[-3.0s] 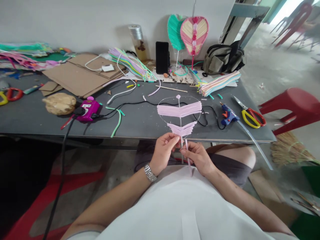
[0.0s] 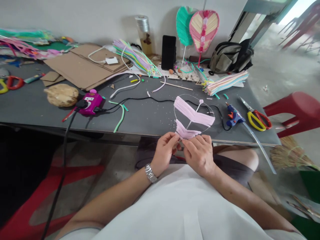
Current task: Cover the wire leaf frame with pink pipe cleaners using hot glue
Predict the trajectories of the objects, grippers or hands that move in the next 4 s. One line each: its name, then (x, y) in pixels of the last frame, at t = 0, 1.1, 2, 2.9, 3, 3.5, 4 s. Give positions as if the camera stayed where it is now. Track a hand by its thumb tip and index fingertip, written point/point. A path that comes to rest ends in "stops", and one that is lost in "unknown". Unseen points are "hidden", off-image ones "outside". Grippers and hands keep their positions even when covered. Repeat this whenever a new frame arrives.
wire leaf frame with pink pipe cleaner bands: (193, 119) (193, 119) (210, 129) (183, 117) (182, 116) (193, 119) (179, 113)
single pink pipe cleaner: (181, 141) (180, 141) (187, 160) (169, 150) (170, 148) (165, 138) (163, 132)
left hand: (181, 135)/(178, 142) (180, 134)/(177, 141) (190, 140)/(182, 147) (184, 138)/(185, 138) (184, 141)/(184, 139) (181, 137)/(180, 135) (179, 129)/(177, 137)
right hand: (186, 144)/(182, 144) (185, 145)/(181, 144) (188, 137)/(186, 135) (188, 134)/(190, 137) (187, 133)/(190, 136) (182, 133)/(185, 135) (181, 132)/(183, 135)

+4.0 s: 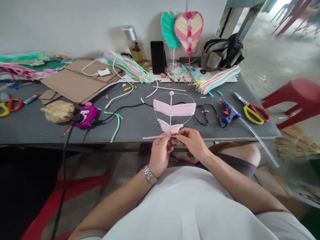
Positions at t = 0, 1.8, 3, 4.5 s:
wire leaf frame with pink pipe cleaner bands: (171, 116) (172, 113) (167, 111) (163, 113)
single pink pipe cleaner: (158, 137) (158, 134) (152, 135) (149, 135)
blue hot glue gun: (230, 113) (230, 113) (218, 125) (193, 146)
left hand: (173, 132)/(172, 140) (178, 132)/(174, 135) (170, 129)/(169, 132) (168, 128)/(165, 130)

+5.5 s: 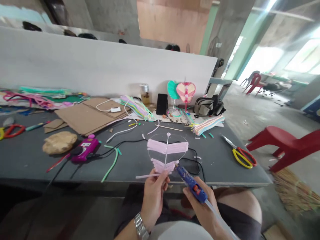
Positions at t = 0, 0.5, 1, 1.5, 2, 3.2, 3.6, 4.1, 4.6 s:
wire leaf frame with pink pipe cleaner bands: (166, 154) (177, 159) (163, 149) (162, 150) stops
single pink pipe cleaner: (150, 175) (162, 179) (150, 172) (148, 175) stops
blue hot glue gun: (192, 185) (204, 164) (195, 186) (186, 187) (186, 188) stops
left hand: (170, 172)/(166, 175) (183, 177)/(179, 174) (169, 167)/(165, 167) (168, 168)/(164, 167) stops
right hand: (185, 188)/(190, 194) (190, 166)/(190, 166) (188, 190)/(192, 193) (184, 193)/(188, 195) (184, 194)/(189, 197) stops

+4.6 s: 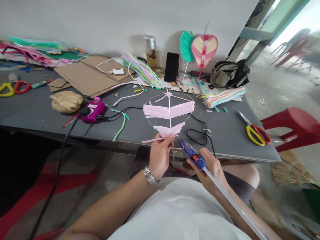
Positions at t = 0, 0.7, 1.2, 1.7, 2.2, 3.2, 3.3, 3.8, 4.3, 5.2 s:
wire leaf frame with pink pipe cleaner bands: (170, 117) (169, 117) (170, 117) (170, 117) (171, 117) (164, 115) (166, 115) (175, 115) (182, 117) (183, 126)
single pink pipe cleaner: (155, 139) (155, 139) (155, 140) (155, 140) (156, 139) (153, 139) (154, 140) (164, 142) (172, 147) (191, 159)
blue hot glue gun: (193, 155) (193, 155) (192, 154) (193, 153) (194, 154) (239, 138) stops
left hand: (176, 135)/(170, 134) (176, 135)/(170, 134) (176, 135)/(170, 135) (176, 135)/(170, 134) (176, 135)/(171, 134) (174, 134)/(167, 135) (175, 134)/(168, 135) (185, 137)/(178, 137) (187, 142)/(186, 144) (196, 152)/(194, 153)
right hand: (190, 159)/(197, 162) (191, 158)/(197, 162) (189, 159)/(195, 162) (190, 157)/(197, 162) (191, 158)/(197, 161) (239, 140)/(241, 139) (239, 141)/(242, 139) (178, 144)/(179, 144) (189, 144)/(187, 146) (203, 147)/(201, 155)

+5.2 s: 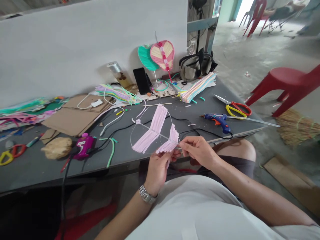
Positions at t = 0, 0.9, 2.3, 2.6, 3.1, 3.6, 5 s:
wire leaf frame with pink pipe cleaner bands: (155, 132) (154, 137) (150, 139) (149, 138) (149, 138) stops
single pink pipe cleaner: (172, 158) (171, 165) (170, 162) (169, 162) (168, 161) stops
left hand: (175, 150)/(176, 151) (178, 154)/(175, 157) (171, 145)/(170, 153) (170, 146)/(169, 153) (169, 146)/(167, 153) (169, 147)/(167, 156) (170, 149)/(171, 156)
right hand: (177, 144)/(181, 151) (175, 148)/(177, 148) (174, 151)/(172, 146) (174, 152)/(172, 146) (174, 154)/(171, 146) (177, 155)/(172, 147) (168, 148)/(173, 153)

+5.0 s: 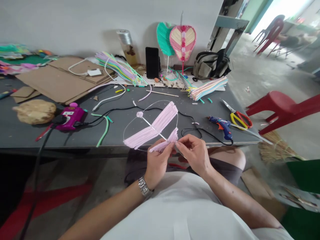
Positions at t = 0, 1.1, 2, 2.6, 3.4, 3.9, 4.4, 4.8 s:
single pink pipe cleaner: (169, 153) (170, 157) stops
right hand: (174, 141)/(177, 147) (177, 141)/(179, 145) (180, 141)/(180, 145) (178, 142)/(180, 146) (178, 142)/(180, 145) stops

